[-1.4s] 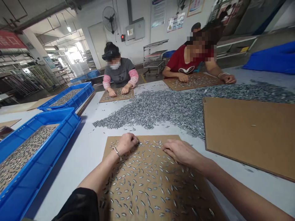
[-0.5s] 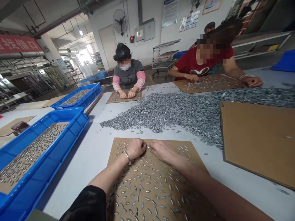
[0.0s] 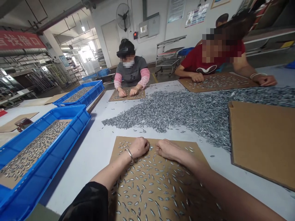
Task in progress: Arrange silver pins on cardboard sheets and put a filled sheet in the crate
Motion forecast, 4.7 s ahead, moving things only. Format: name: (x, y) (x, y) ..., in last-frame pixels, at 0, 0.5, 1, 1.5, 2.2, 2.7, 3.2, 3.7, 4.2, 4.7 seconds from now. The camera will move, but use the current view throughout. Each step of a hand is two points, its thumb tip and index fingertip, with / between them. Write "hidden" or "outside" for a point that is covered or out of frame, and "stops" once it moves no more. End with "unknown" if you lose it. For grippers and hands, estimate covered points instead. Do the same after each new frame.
left hand: (145, 147)/(148, 150) (149, 148)/(149, 150) (148, 149)/(149, 150) (146, 149)/(148, 152) (137, 141)/(138, 144) (146, 147)/(146, 149) (142, 145)/(143, 146) (142, 146)/(143, 147) (145, 147)/(144, 148) (140, 143)/(140, 146)
right hand: (160, 151)/(161, 154) (155, 146)/(156, 149) (157, 146)/(158, 149) (156, 145)/(158, 148) (151, 147)/(153, 150) (155, 143)/(155, 146) (154, 144)/(154, 147) (148, 144)/(148, 146) (149, 141)/(150, 145) (148, 141)/(146, 143)

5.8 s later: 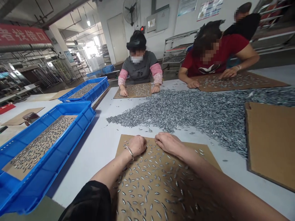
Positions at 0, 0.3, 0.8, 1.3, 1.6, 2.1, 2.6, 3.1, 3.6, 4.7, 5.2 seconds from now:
left hand: (143, 145)/(144, 147) (141, 143)/(141, 145) (156, 140)/(158, 142) (160, 140)/(160, 142) (160, 140)/(161, 142) (163, 145)/(162, 147) (160, 147)/(161, 150) (160, 147)/(162, 148) (160, 142)/(162, 145) (164, 145)/(165, 148) (176, 150)/(175, 153)
right hand: (158, 141)/(158, 144) (177, 143)/(176, 147) (175, 145)/(175, 149) (171, 141)/(171, 145) (173, 143)/(172, 146) (172, 142)/(172, 147) (170, 139)/(170, 143) (185, 158)/(188, 164) (178, 153)/(179, 157) (187, 147)/(186, 149) (196, 155)/(189, 158)

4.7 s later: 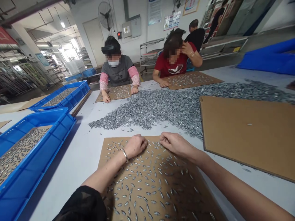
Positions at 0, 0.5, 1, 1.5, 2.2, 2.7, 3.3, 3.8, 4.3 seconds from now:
left hand: (144, 143)/(145, 146) (154, 146)/(154, 149) (148, 145)/(149, 148) (149, 146)/(150, 148) (151, 141)/(152, 143) (150, 137)/(149, 137) (149, 136)/(149, 139) (135, 133)/(136, 135) (140, 133)/(140, 136)
right hand: (162, 142)/(161, 144) (169, 147)/(165, 151) (160, 148)/(156, 147) (165, 141)/(163, 145) (164, 142)/(164, 146) (157, 139)/(158, 143) (156, 137)/(157, 140) (156, 137)/(157, 142) (158, 137)/(160, 140)

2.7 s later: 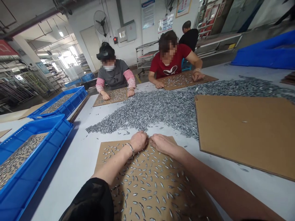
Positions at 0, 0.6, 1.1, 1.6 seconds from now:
left hand: (146, 140)/(146, 140) (145, 139)/(145, 142) (132, 137)/(133, 139) (136, 137)/(137, 139)

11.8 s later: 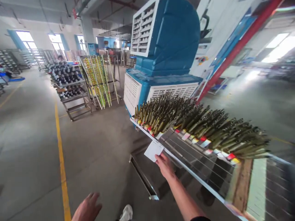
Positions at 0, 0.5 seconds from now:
left hand: (101, 196)/(104, 189) (150, 158)/(148, 156)
right hand: (154, 154)/(153, 152) (155, 161)/(157, 157)

